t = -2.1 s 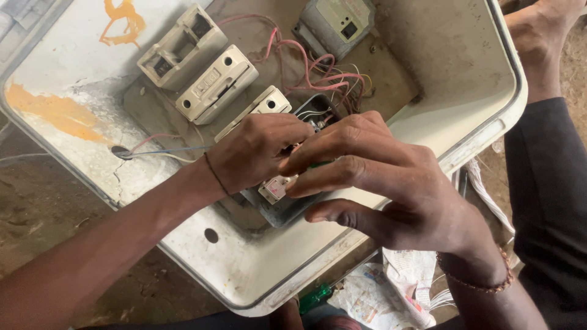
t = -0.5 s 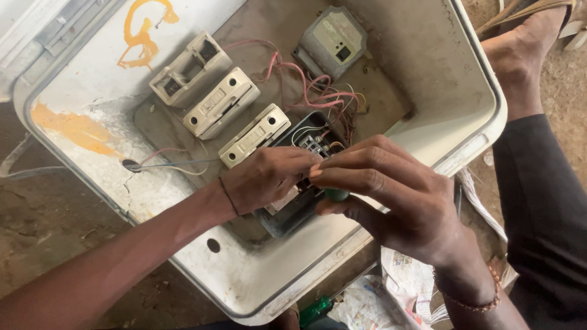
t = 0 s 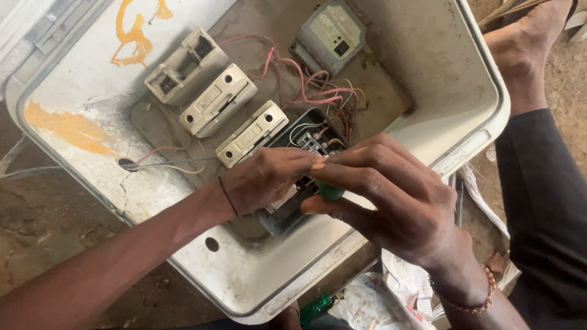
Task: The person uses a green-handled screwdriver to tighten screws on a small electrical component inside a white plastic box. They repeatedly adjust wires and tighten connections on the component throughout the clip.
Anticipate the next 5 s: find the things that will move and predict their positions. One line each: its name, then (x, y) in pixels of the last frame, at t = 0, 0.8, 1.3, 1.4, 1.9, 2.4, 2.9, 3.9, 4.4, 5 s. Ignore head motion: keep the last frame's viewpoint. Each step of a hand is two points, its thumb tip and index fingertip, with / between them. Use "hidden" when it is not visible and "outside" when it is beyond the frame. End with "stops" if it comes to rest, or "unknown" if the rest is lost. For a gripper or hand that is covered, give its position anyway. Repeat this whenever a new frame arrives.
green-handled screwdriver: (329, 191) hidden hidden hidden hidden hidden hidden (336, 205) (329, 187) (337, 220)
left hand: (299, 174)/(321, 161) (312, 181)/(325, 169) (305, 175)/(324, 168) (306, 178)/(322, 171) (307, 178)/(325, 172) (311, 170)/(328, 171) (324, 185)/(338, 179) (309, 178)/(324, 175) (323, 183)/(335, 173) (323, 177)/(326, 173)
right hand: (312, 212)/(320, 176) (290, 230)/(294, 209) (361, 193)/(336, 205) (347, 197)/(333, 216) (329, 189)/(328, 202) (356, 189)/(323, 205) (382, 227)/(354, 233) (344, 259)/(341, 215) (366, 231)/(337, 224) (351, 245)/(325, 211)

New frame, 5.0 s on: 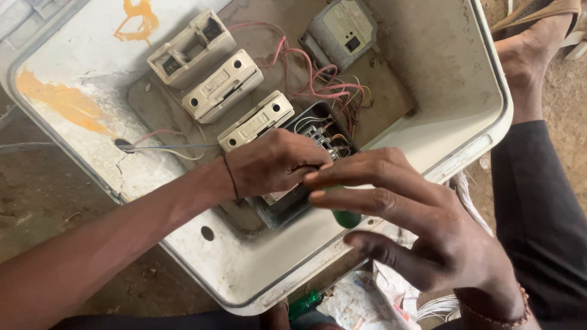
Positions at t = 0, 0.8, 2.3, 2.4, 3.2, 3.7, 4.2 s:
green-handled screwdriver: (345, 215) (333, 183) (344, 193) hidden hidden hidden hidden
left hand: (325, 172)/(328, 169) (318, 171)/(325, 173) (323, 174)/(325, 171) (321, 179)/(324, 175) (316, 189)/(324, 176) (317, 186)/(325, 176) (319, 194)/(322, 177)
right hand: (357, 240)/(334, 204) (339, 231)/(331, 209) (357, 196)/(332, 178) (356, 199)/(331, 189) (330, 207)/(317, 187) (336, 216)/(337, 188) (340, 214)/(325, 191)

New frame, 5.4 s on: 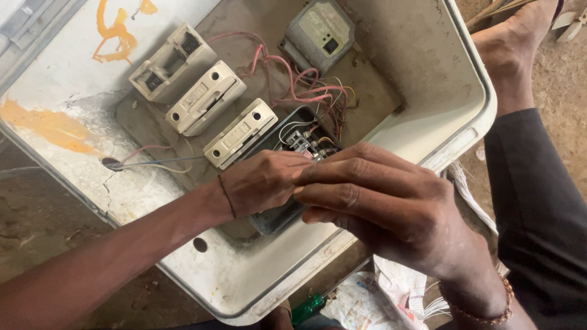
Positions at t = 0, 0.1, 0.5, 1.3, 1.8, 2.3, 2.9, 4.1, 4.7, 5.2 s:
green-handled screwdriver: hidden hidden hidden hidden (337, 202) (316, 187) (320, 190) (335, 196) (349, 199) (473, 194)
left hand: (310, 187)/(312, 178) (308, 183)/(312, 174) (312, 183)/(321, 179) (320, 199)/(327, 193) (313, 188)/(320, 183) (309, 193)/(323, 179) (319, 188)/(325, 176) (324, 189)/(323, 165) (306, 184)/(320, 161) (302, 180)/(317, 175)
right hand: (309, 222)/(304, 194) (310, 215)/(304, 187) (318, 215)/(311, 211) (349, 236)/(351, 250) (322, 214)/(318, 194) (353, 239)/(320, 225) (335, 252)/(313, 216) (323, 224)/(317, 181) (330, 217)/(318, 185) (569, 229)/(560, 181)

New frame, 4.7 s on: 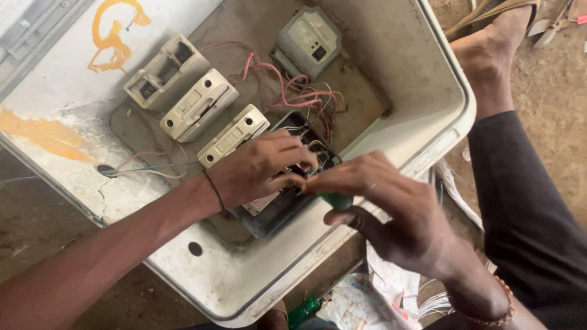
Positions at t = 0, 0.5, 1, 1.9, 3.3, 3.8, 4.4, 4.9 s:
green-handled screwdriver: (338, 200) (454, 192) (451, 235) (306, 193) (252, 214) (237, 242) (230, 236) (225, 246)
left hand: (299, 187)/(312, 165) (295, 184)/(310, 179) (293, 164)/(303, 169) (307, 157)/(304, 148) (286, 159)/(294, 152) (296, 158)/(292, 134) (294, 162)/(274, 130) (290, 162)/(274, 136)
right hand: (320, 218)/(307, 187) (541, 222)/(532, 178) (548, 266)/(539, 225) (312, 199)/(297, 185) (259, 224)/(232, 207) (230, 261)/(216, 235) (225, 256)/(202, 232) (214, 271)/(203, 243)

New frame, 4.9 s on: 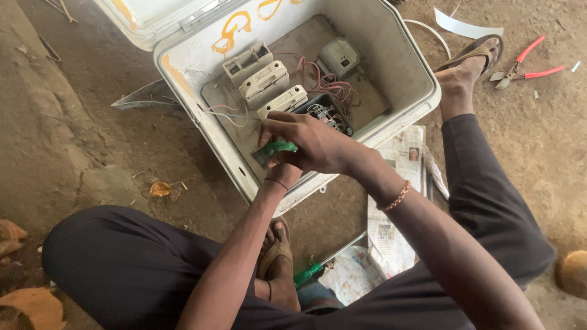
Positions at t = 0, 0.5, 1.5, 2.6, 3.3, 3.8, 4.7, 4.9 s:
green-handled screwdriver: (278, 148) (275, 149) (297, 151) (258, 168) (264, 173) (269, 164) stops
left hand: (316, 150)/(307, 128) (314, 145)/(309, 126) (267, 172)/(298, 164) (295, 163)/(296, 154) (305, 158)/(301, 148) (278, 169)/(289, 147) (299, 161)/(296, 153) (298, 161)/(303, 150)
right hand: (268, 162)/(265, 143) (264, 162)/(265, 145) (246, 167)/(251, 173) (246, 193)/(232, 176) (248, 195)/(241, 179) (255, 185)/(246, 157) (245, 199)/(227, 179) (249, 198)/(228, 177)

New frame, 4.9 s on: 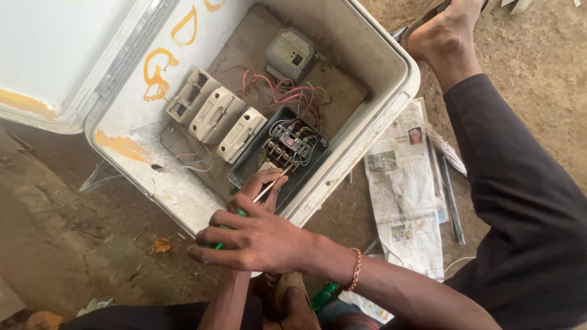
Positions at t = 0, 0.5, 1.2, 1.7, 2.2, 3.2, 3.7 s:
green-handled screwdriver: (242, 213) (240, 225) (252, 213) (265, 241) (383, 261) (386, 240) (385, 241)
left hand: (275, 192)/(280, 173) (287, 183)/(280, 172) (279, 182)/(289, 170) (285, 166)/(289, 159) (294, 144)/(289, 143) (294, 153)/(290, 152) (294, 147)/(287, 145)
right hand: (226, 257)/(192, 249) (236, 258)/(215, 255) (242, 262)/(210, 253) (298, 264)/(263, 256) (408, 248)/(392, 226) (398, 223)/(389, 202) (394, 223)/(386, 203)

